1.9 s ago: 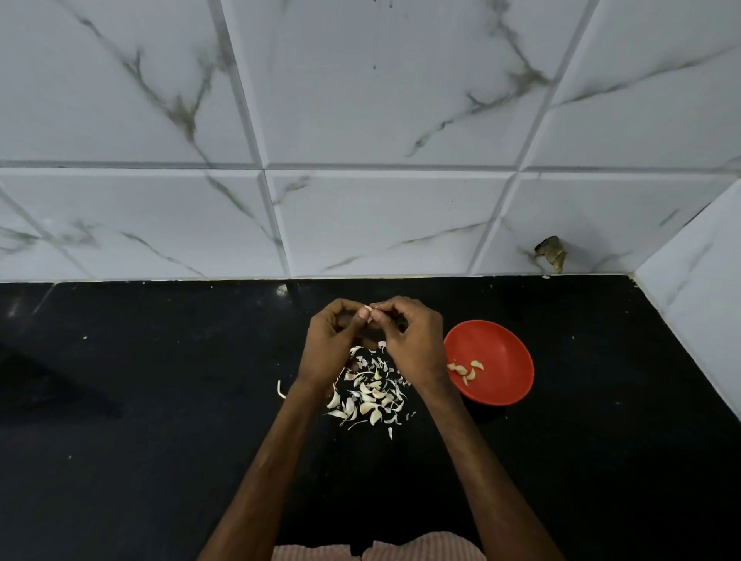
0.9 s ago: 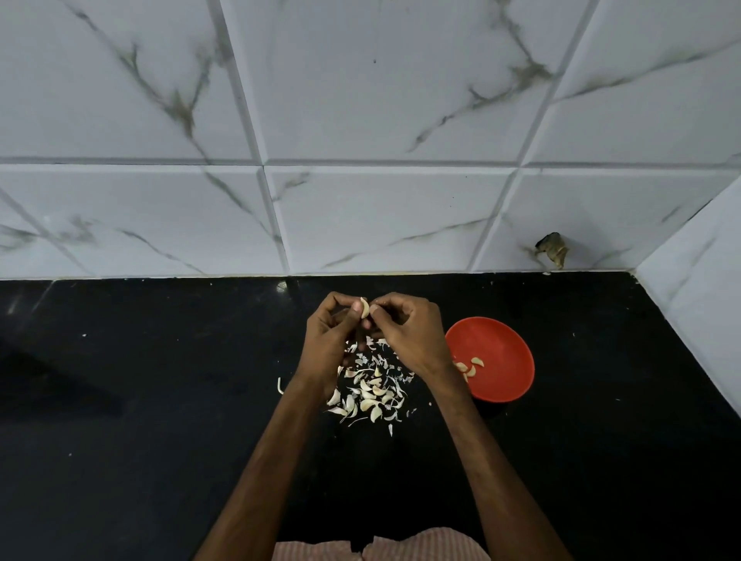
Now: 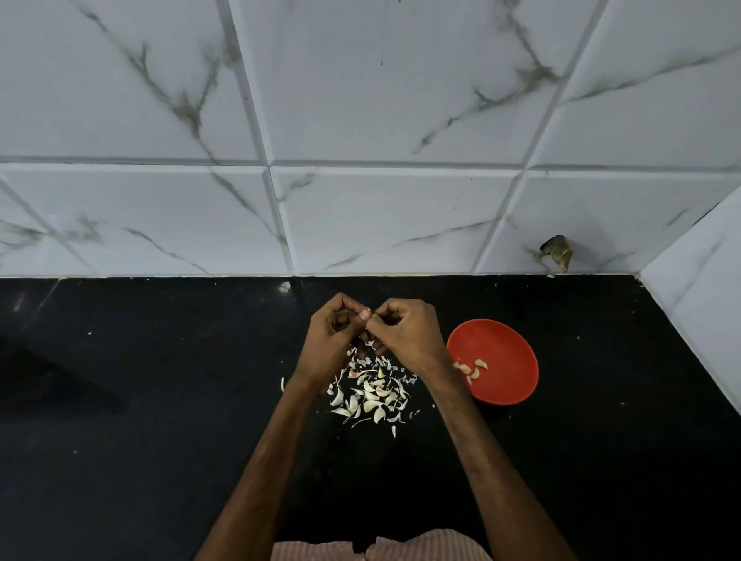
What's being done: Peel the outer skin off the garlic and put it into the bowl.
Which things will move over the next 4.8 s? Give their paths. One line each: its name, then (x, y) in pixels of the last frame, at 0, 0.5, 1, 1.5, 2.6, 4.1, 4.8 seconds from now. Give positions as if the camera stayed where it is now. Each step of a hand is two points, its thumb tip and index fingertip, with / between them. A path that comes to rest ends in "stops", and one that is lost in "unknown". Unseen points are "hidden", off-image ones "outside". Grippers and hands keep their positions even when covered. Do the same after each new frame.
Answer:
left hand: (368, 314)/(365, 318) (362, 309)/(364, 312) (362, 316)/(368, 317) (361, 305)/(372, 312) (363, 303)/(364, 299) (367, 306)/(366, 305) (370, 303)/(372, 304)

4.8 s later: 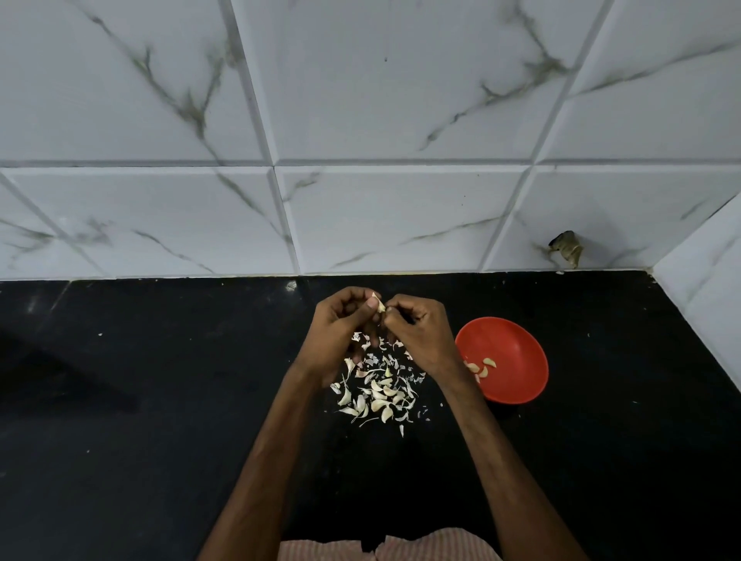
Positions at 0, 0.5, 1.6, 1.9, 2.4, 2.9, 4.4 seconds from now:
small garlic clove: (380, 304) (379, 308) (374, 300) (374, 299) (379, 307) (377, 309) (368, 322)
left hand: (377, 302)/(379, 304) (376, 303)/(375, 306) (368, 300)/(378, 296) (366, 299)/(376, 294) (370, 305)/(383, 302) (378, 312)/(380, 307) (372, 328)/(373, 317)
right hand: (385, 311)/(378, 322) (382, 316)/(381, 329) (385, 306)/(383, 296) (383, 306)/(382, 298) (386, 308)/(388, 299) (385, 310)/(389, 300) (382, 328)/(381, 325)

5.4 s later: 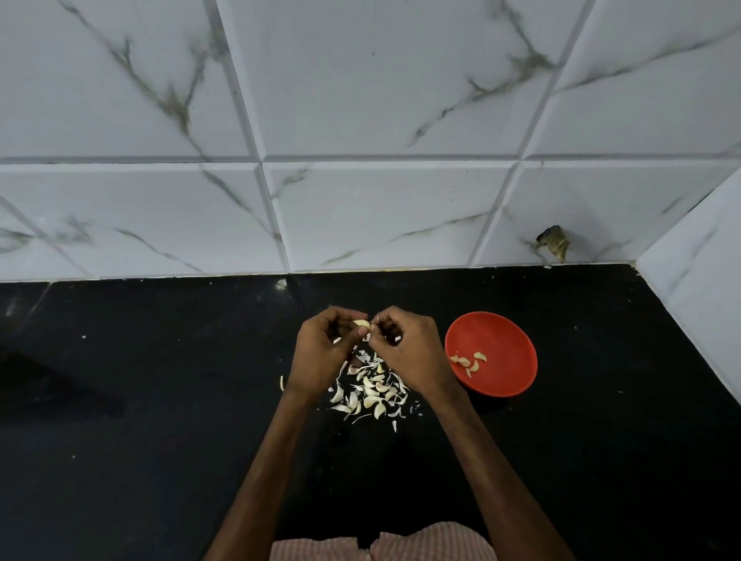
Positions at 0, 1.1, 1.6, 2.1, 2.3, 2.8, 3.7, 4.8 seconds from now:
left hand: (364, 329)/(364, 319) (366, 329)/(363, 324) (363, 330)/(365, 328) (361, 323)/(361, 320) (361, 324)/(360, 319) (357, 319)/(361, 321) (345, 310)/(359, 339) (357, 323)/(348, 334)

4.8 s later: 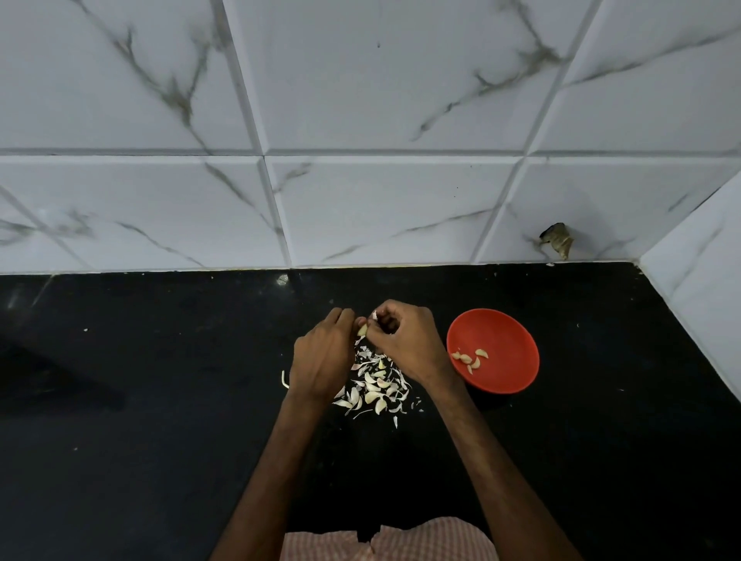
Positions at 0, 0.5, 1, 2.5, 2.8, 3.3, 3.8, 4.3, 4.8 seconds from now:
small garlic clove: (362, 331) (366, 318) hidden (463, 348) stops
plump garlic clove: hidden hidden hidden hidden (391, 382) (374, 366) (381, 360) (380, 350) (378, 341)
left hand: (359, 318)/(350, 329) (362, 315)/(367, 309) (367, 334)/(365, 332) (367, 407)/(368, 386) (349, 385)/(356, 365) (376, 369)/(371, 376) (377, 359)/(387, 364) (377, 352)/(386, 370) (373, 345)/(375, 363)
right hand: (367, 324)/(369, 323) (377, 311)/(375, 312) (391, 356)/(389, 353) (390, 401)/(375, 385) (390, 390)/(384, 377) (376, 372)/(377, 367) (382, 348)/(379, 353) (383, 343)/(384, 352) (380, 338)/(375, 345)

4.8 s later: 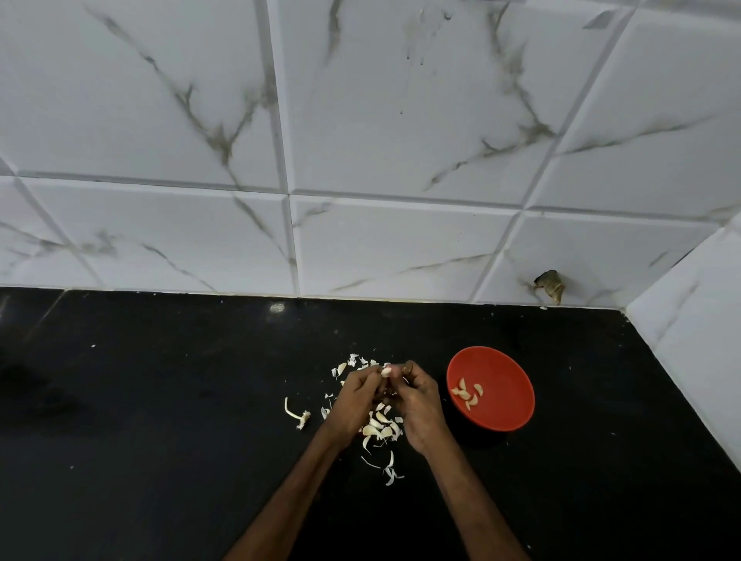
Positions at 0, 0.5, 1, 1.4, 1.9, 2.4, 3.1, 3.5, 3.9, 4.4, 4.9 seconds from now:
plump garlic clove: (386, 371) (383, 363) (396, 361) (400, 358) (381, 353) (381, 359) (385, 358) (382, 353) (370, 344) (380, 354) (378, 358)
left hand: (380, 375)/(382, 393) (381, 365)/(377, 385) (380, 367)/(368, 388) (382, 357)/(377, 386) (383, 359)/(384, 365) (385, 364)/(381, 369) (382, 362)/(387, 373) (377, 359)/(385, 368) (369, 349)/(377, 361) (379, 361)/(373, 367) (371, 364)/(375, 363)
right hand: (388, 368)/(383, 375) (387, 365)/(382, 355) (399, 355)/(388, 353) (403, 350)/(386, 349) (385, 353)/(376, 346) (391, 360)/(387, 355) (391, 362)/(388, 368) (384, 352)/(381, 363) (380, 367)/(382, 378) (387, 357)/(382, 356) (379, 367)/(383, 370)

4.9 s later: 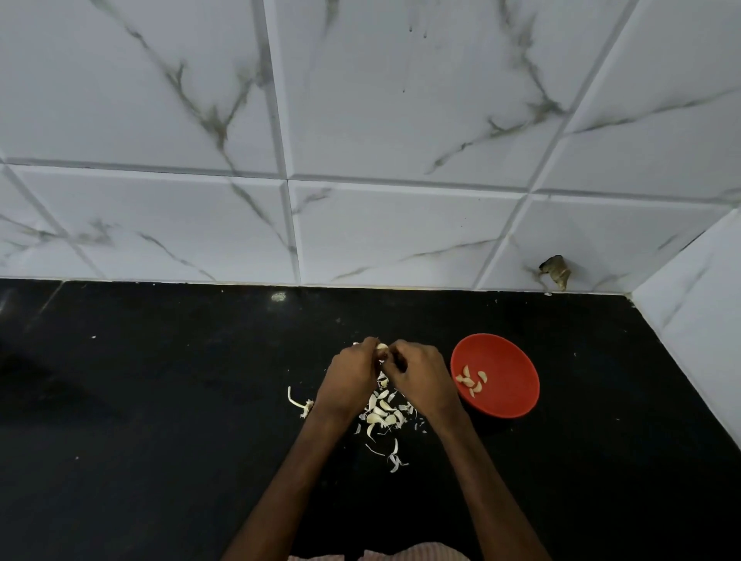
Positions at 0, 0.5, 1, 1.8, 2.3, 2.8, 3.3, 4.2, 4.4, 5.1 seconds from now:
left hand: (374, 353)/(378, 352) (378, 352)/(374, 372) (379, 358)/(381, 369) (369, 362)/(374, 378) (374, 347)/(377, 371) (371, 345)/(380, 356) (374, 341)/(374, 364) (379, 352)/(373, 368) (380, 351)/(375, 367) (370, 333)/(386, 352)
right hand: (382, 356)/(387, 358) (394, 342)/(387, 336) (385, 345)/(386, 359) (385, 354)/(386, 364) (382, 338)/(384, 353) (387, 344)/(385, 340) (382, 344)/(384, 340) (384, 359)/(392, 342) (388, 354)/(394, 343) (384, 348)/(387, 336)

